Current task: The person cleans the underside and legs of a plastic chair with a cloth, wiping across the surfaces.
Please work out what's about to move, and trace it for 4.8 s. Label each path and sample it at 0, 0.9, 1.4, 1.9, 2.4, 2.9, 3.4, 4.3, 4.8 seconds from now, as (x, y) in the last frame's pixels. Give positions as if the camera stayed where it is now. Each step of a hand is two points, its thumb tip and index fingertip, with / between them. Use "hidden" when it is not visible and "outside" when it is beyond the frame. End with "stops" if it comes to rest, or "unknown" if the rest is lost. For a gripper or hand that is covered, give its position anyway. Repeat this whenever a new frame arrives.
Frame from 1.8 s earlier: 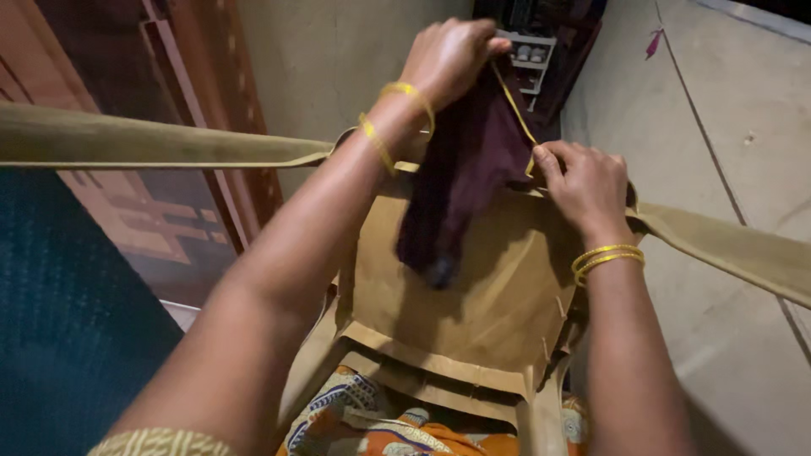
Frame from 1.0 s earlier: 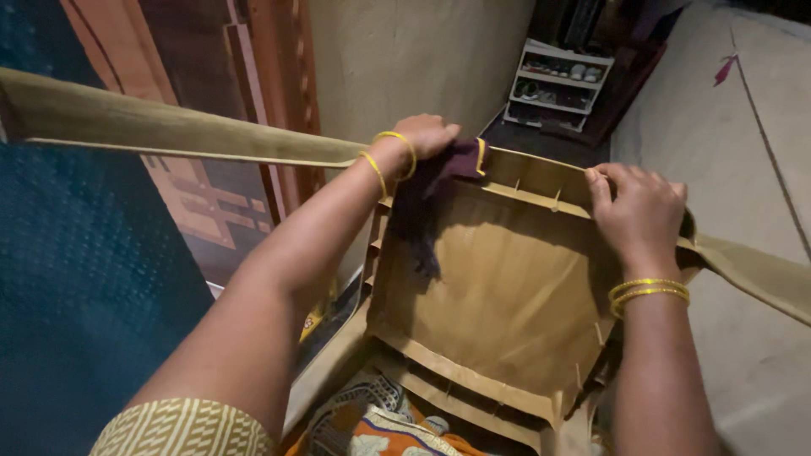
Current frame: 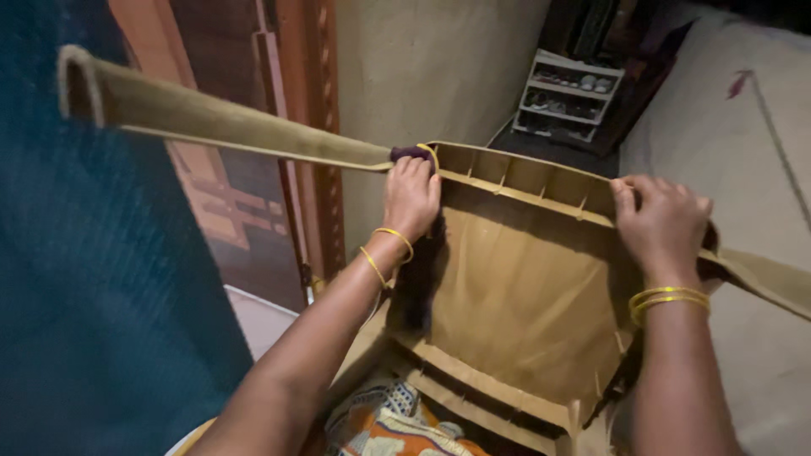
tan plastic chair: (520, 299) (523, 295) (527, 290) (531, 290) (528, 292) (531, 288) (526, 289) stops
maroon cloth with yellow trim: (423, 241) (429, 247) (455, 261) (461, 239) (452, 246) (433, 259) (428, 266) (423, 283) (443, 318)
left hand: (437, 176)/(429, 167) (440, 161)/(437, 147) (449, 225)/(453, 217) (486, 208)/(482, 178) (482, 181)/(481, 170) (445, 210)/(430, 192) (440, 221)/(429, 197) (427, 224)/(417, 223) (464, 281)/(457, 275)
right hand: (620, 184)/(627, 192) (623, 181)/(632, 190) (622, 179)/(631, 185) (628, 182)/(637, 190) (624, 182)/(633, 190) (626, 181)/(635, 189) (628, 187)/(636, 193) (642, 207)/(644, 193) (638, 200)/(640, 190)

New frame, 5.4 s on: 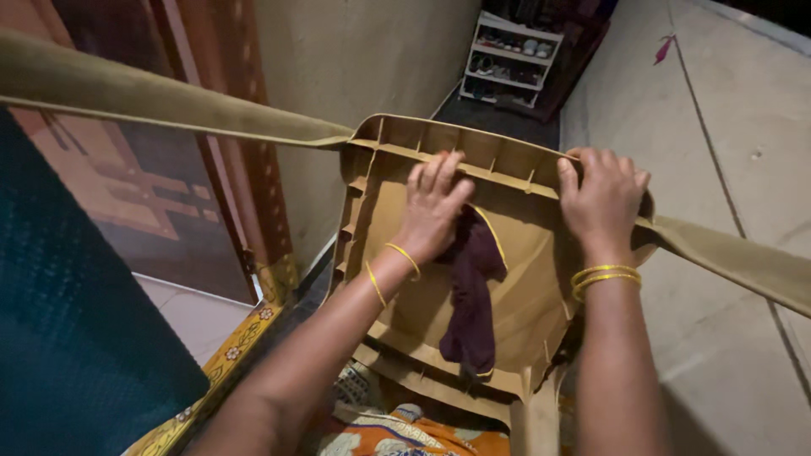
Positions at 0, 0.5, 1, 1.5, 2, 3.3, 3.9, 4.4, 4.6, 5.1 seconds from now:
tan plastic chair: (456, 266) (459, 263) (472, 272) (474, 273) (464, 280) (476, 282) (474, 279) (467, 289) (478, 283) (480, 282)
maroon cloth with yellow trim: (473, 281) (474, 280) (476, 275) (474, 277) (464, 286) (484, 305) (480, 303) (511, 306) (507, 312) (453, 226)
left hand: (454, 209)/(468, 192) (462, 213)/(471, 164) (481, 223)/(487, 179) (477, 234)/(490, 185) (407, 213)/(406, 199) (381, 284)/(371, 271) (408, 297)/(401, 245) (409, 326)/(410, 277) (409, 337)/(411, 284) (404, 334)/(408, 287)
right hand: (562, 161)/(573, 158) (557, 166)/(569, 151) (448, 300)/(460, 265) (454, 302)/(461, 269) (450, 307)/(454, 276) (568, 338)/(560, 338) (490, 315)/(494, 284) (534, 269)/(563, 256) (535, 239)/(555, 234) (423, 225)/(422, 205)

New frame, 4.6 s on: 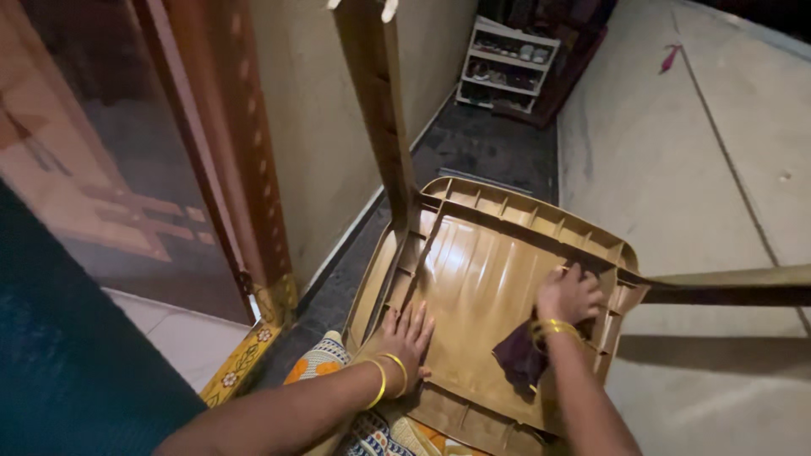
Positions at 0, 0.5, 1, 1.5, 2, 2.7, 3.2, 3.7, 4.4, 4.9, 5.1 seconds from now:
maroon cloth with yellow trim: (527, 345) (473, 255) (566, 309) (524, 393) (470, 365) (475, 295) (483, 284) (489, 268) (443, 249) (414, 339) (434, 331)
left hand: (429, 374)/(430, 317) (425, 371)/(427, 320) (428, 372)/(432, 320) (432, 360)/(431, 324) (460, 350)/(459, 314) (446, 342)/(447, 298) (452, 386)/(468, 350) (512, 299)/(510, 263) (439, 270)/(440, 253) (422, 371)/(419, 356) (445, 325)/(437, 324)
right hand: (557, 270)/(577, 264) (444, 255)/(441, 233) (572, 308)/(589, 289) (531, 425)/(552, 429) (472, 394)/(480, 388) (488, 259)/(489, 260) (527, 328)/(550, 305) (526, 335)/(547, 309) stops

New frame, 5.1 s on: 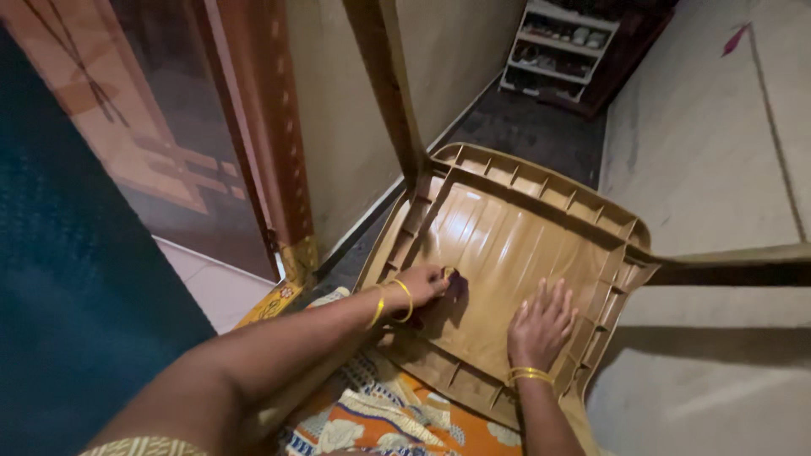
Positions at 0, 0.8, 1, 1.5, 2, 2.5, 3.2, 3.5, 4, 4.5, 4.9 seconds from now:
maroon cloth with yellow trim: (437, 291) (430, 213) (432, 215) (426, 221) (427, 222) (461, 230) (431, 261) (425, 261) (423, 269) (497, 237) (554, 294)
left hand: (448, 285)/(440, 285) (437, 192)/(439, 162) (443, 190)/(448, 175) (437, 186)/(433, 184) (435, 191)/(432, 186) (442, 159)/(440, 160) (435, 214)/(420, 198) (431, 221)/(416, 216) (422, 221)/(415, 219) (507, 222)/(517, 218) (507, 235)/(503, 200)
right hand: (524, 302)/(545, 278) (520, 305)/(540, 280) (521, 305)/(541, 280) (520, 307)/(538, 280) (522, 305)/(539, 279) (525, 307)/(542, 283) (522, 307)/(540, 282) (519, 305)/(536, 282) (561, 319)/(579, 283) (555, 331)/(572, 302) (569, 327)/(580, 315)

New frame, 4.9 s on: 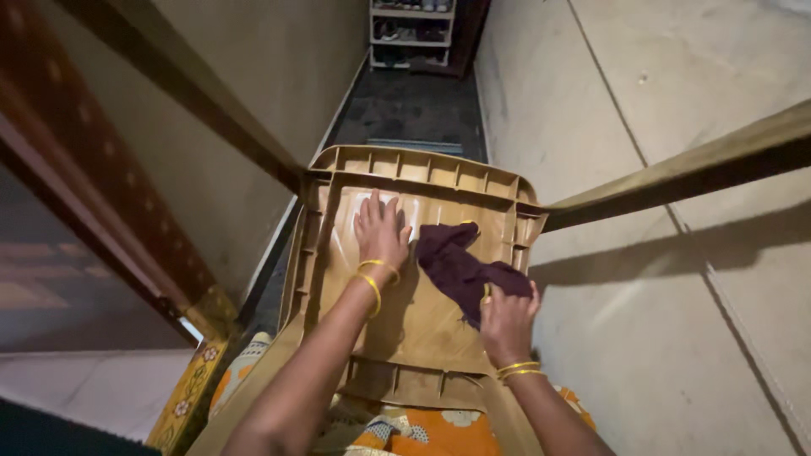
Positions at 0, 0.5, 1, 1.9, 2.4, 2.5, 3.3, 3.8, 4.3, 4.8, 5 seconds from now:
maroon cloth with yellow trim: (466, 271) (467, 269) (543, 235) (514, 250) (514, 253) (513, 255) (475, 240) (466, 276) (467, 281) (467, 291) (465, 320)
left hand: (407, 231)/(393, 199) (433, 212)/(422, 184) (424, 220)/(417, 182) (423, 225)/(415, 181) (429, 254)/(418, 213) (424, 286)/(419, 247) (420, 306)/(412, 276) (417, 310)/(406, 286) (420, 308)/(413, 275) (420, 309)/(411, 281) (420, 311)/(412, 284)
right hand: (487, 298)/(493, 283) (468, 298)/(486, 275) (558, 229)/(558, 221) (503, 236)/(512, 239) (501, 256)/(509, 251) (496, 262)/(509, 252) (534, 219)/(534, 222) (515, 292)/(518, 262) (515, 299)/(517, 287) (510, 332)/(511, 327) (510, 360)/(508, 359)

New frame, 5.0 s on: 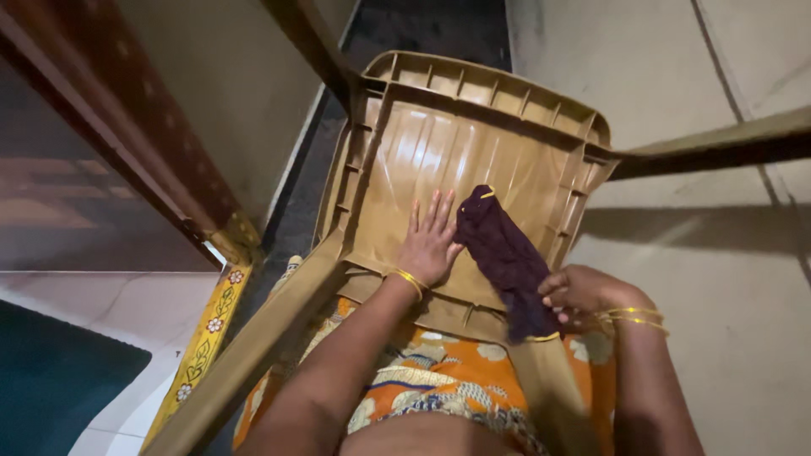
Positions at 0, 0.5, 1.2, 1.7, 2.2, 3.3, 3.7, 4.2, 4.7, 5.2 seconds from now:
maroon cloth with yellow trim: (507, 262) (502, 268) (485, 270) (466, 207) (453, 194) (442, 211) (469, 194) (471, 178) (439, 159) (414, 220)
left hand: (462, 249)/(454, 220) (459, 252)/(455, 218) (442, 258)/(440, 220) (439, 270)/(438, 230) (426, 256)/(413, 227) (435, 210)/(434, 173) (482, 205)/(477, 173) (470, 164)/(469, 129) (424, 144)/(413, 107) (402, 230)/(380, 191)
right hand: (553, 305)/(549, 304) (538, 312)/(540, 300) (510, 328)/(519, 334) (513, 89)/(519, 69) (482, 220)/(490, 204) (486, 249)/(492, 252) (517, 217)/(527, 211) (482, 232)/(495, 203) (464, 239)/(467, 207) (454, 243)/(456, 235)

